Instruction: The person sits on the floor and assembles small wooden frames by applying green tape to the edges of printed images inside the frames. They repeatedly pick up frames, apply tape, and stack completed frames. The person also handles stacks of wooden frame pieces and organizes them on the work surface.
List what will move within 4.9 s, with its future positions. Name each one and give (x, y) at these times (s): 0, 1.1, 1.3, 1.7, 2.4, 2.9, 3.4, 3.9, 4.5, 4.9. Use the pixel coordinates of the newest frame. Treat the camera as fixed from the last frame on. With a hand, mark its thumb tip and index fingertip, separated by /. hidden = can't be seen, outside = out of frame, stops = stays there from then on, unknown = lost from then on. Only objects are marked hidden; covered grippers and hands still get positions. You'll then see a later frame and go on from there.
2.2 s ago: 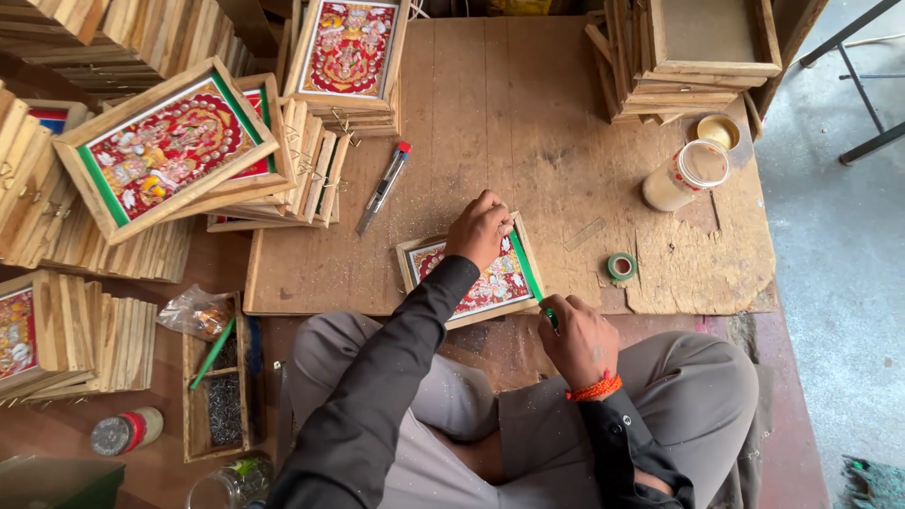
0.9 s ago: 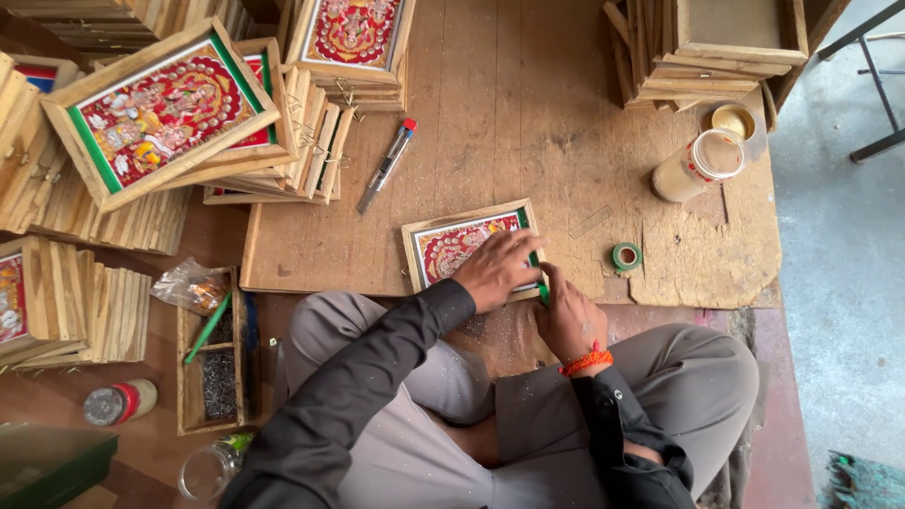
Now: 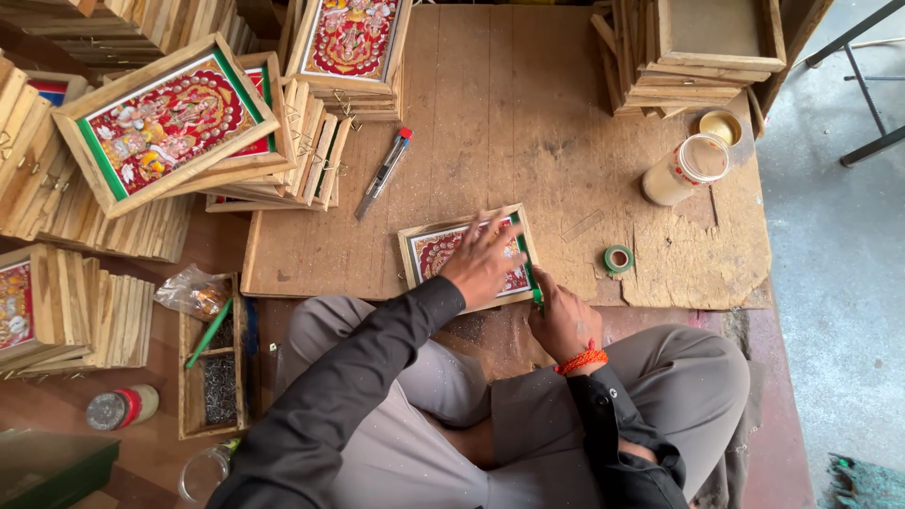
green tape roll: (537, 296) (546, 304) (546, 304) (540, 303) (556, 283) (539, 277) (560, 306) (559, 293) (549, 311) (544, 307)
left hand: (501, 271)/(521, 258) (499, 285)/(510, 280) (513, 292)/(516, 286) (505, 278)/(502, 279) (441, 291)/(434, 284) (525, 288)/(529, 280) (525, 225)/(517, 233) (541, 275)/(541, 282) (522, 222)/(516, 223) (524, 222)/(517, 224)
right hand: (536, 306)/(533, 267) (534, 310)/(537, 266) (536, 310)/(536, 268) (540, 317)/(535, 266) (546, 279)/(571, 236) (537, 283)/(558, 238) (547, 307)/(560, 289) (554, 294)/(560, 284) (545, 314)/(541, 286) (545, 315)/(541, 288)

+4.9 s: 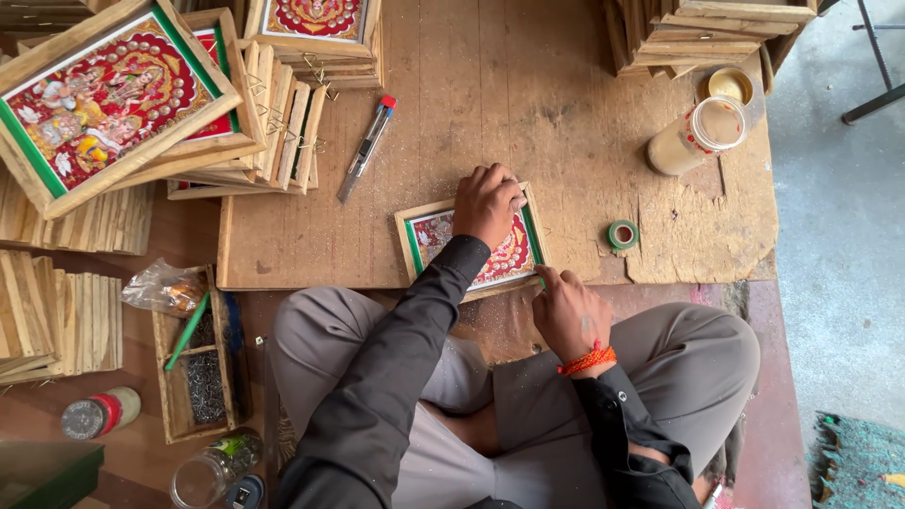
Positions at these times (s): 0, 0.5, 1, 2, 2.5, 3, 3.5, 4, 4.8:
wooden frame with red deity picture: (471, 245) (470, 250) (471, 251) (467, 252) (468, 251) (467, 250) (467, 250) (469, 246) (95, 83)
green tape roll: (544, 287) (544, 286) (544, 284) (543, 283) (547, 291) (548, 288) (541, 289) (573, 268) (578, 259)
left hand: (521, 196)/(513, 198) (518, 217)/(523, 218) (492, 201)/(514, 198) (428, 243)/(432, 238) (506, 267)/(523, 260) (510, 270)/(524, 261) (520, 224)/(523, 208) (488, 297)/(491, 280) (271, 108)/(271, 77)
right hand: (546, 296)/(540, 267) (538, 294)/(547, 251) (542, 295)/(542, 246) (539, 292)/(540, 244) (540, 296)/(541, 245) (546, 295)/(541, 243) (542, 301)/(542, 244) (558, 263)/(594, 218) (563, 255)/(615, 210)

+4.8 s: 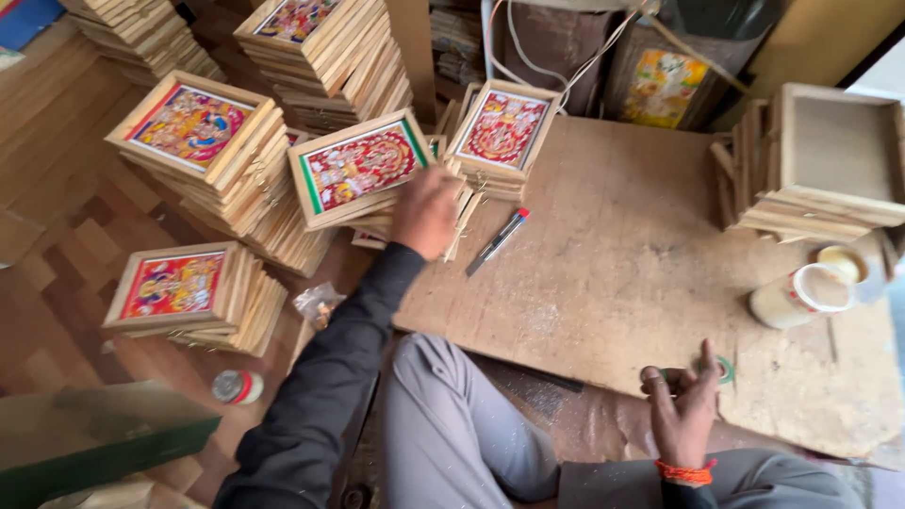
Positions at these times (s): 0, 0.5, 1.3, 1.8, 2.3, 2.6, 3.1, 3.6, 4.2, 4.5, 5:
wooden frame with red deity picture: (503, 127) (552, 151) (572, 292) (563, 337) (563, 337) (563, 337) (562, 338) stops
green tape roll: (667, 380) (665, 380) (683, 379) (637, 375) (643, 375) (645, 398) (628, 403) stops
left hand: (451, 202)/(460, 184) (551, 197)/(563, 174) (527, 331)/(523, 320) (626, 390)/(623, 381) (617, 365)/(623, 367) (614, 324)/(604, 326) (605, 306)/(602, 309) (606, 305)/(602, 310) (610, 308)/(608, 306) (585, 361)/(618, 382) (582, 316)/(602, 311)
right hand: (653, 373)/(711, 344) (652, 371)/(706, 342) (675, 373)/(727, 350) (640, 377)/(675, 340) (648, 382)/(676, 347) (634, 393)/(644, 385) (619, 401)/(621, 388) (618, 401)/(614, 377) (617, 403)/(633, 369) (612, 404)/(629, 364) (623, 402)/(628, 363)

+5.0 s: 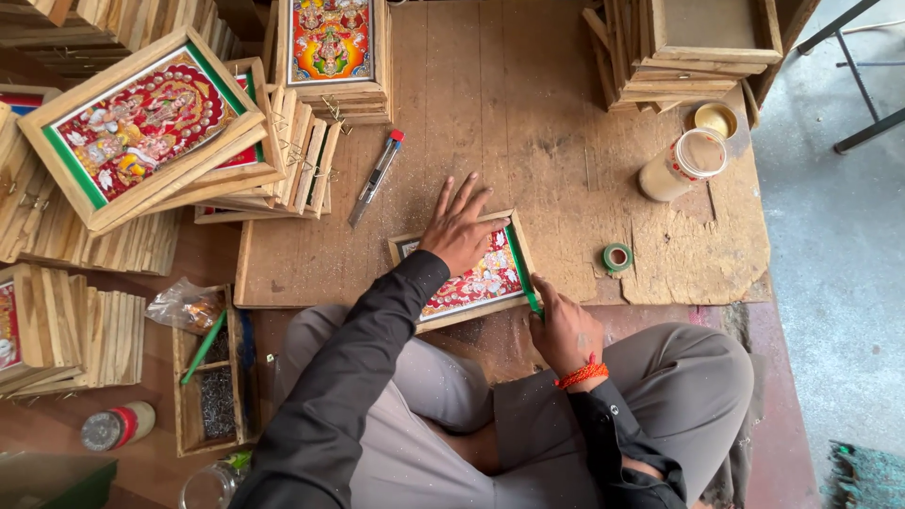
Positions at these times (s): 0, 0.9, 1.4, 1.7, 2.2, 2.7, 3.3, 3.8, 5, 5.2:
wooden frame with red deity picture: (461, 271) (457, 259) (461, 272) (462, 272) (461, 267) (446, 235) (464, 269) stops
green tape roll: (537, 307) (529, 307) (534, 316) (540, 316) (535, 318) (545, 294) (540, 286) (547, 291) (538, 313) (539, 314)
left hand: (484, 235)/(502, 224) (572, 186)/(574, 178) (501, 295)/(510, 287) (503, 289)/(509, 284) (488, 267)/(492, 263) (408, 262)/(409, 248) (534, 313)/(530, 303) (524, 277)/(521, 278) (504, 224)/(508, 217) (492, 252)/(507, 241)
right hand: (535, 313)/(534, 273) (523, 322)/(531, 276) (527, 318)/(531, 276) (530, 318)/(534, 274) (529, 324)/(533, 274) (540, 292)/(567, 249) (543, 289)/(541, 271) (541, 295)/(548, 278) (539, 323)/(533, 294) (541, 320)/(539, 280)

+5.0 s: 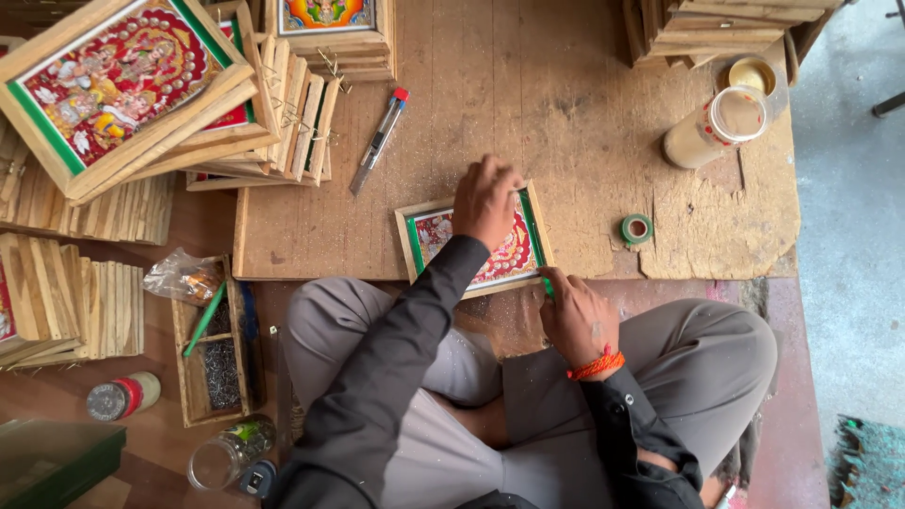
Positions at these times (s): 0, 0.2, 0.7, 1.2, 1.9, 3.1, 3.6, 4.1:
left hand: (515, 194)/(519, 187) (501, 224)/(517, 212) (507, 246)/(532, 245) (487, 204)/(512, 199) (435, 241)/(438, 220) (515, 268)/(520, 267) (507, 267)/(518, 262) (502, 263)/(507, 259)

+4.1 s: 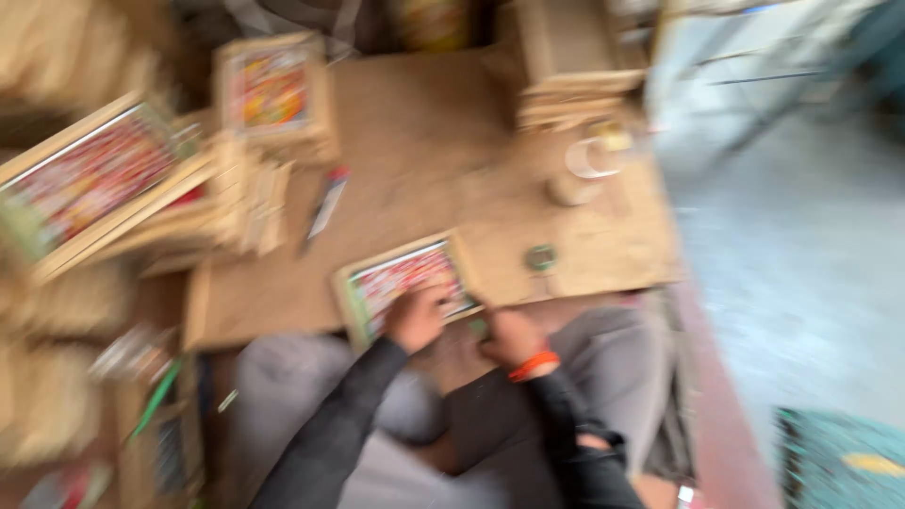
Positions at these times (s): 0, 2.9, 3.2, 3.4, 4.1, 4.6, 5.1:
wooden frame with red deity picture: (407, 290) (86, 149) stops
wooden frame with orange deity picture: (271, 88) (397, 262) (407, 270) (406, 275) stops
green tape roll: (482, 328) hidden hidden hidden (481, 311) (473, 314) (473, 310)
left hand: (442, 305)/(447, 301) (364, 290)/(360, 286) (410, 317)/(407, 304) (477, 303)/(478, 289) (445, 244)/(434, 242) (448, 239)/(443, 236) (445, 228)/(432, 214)

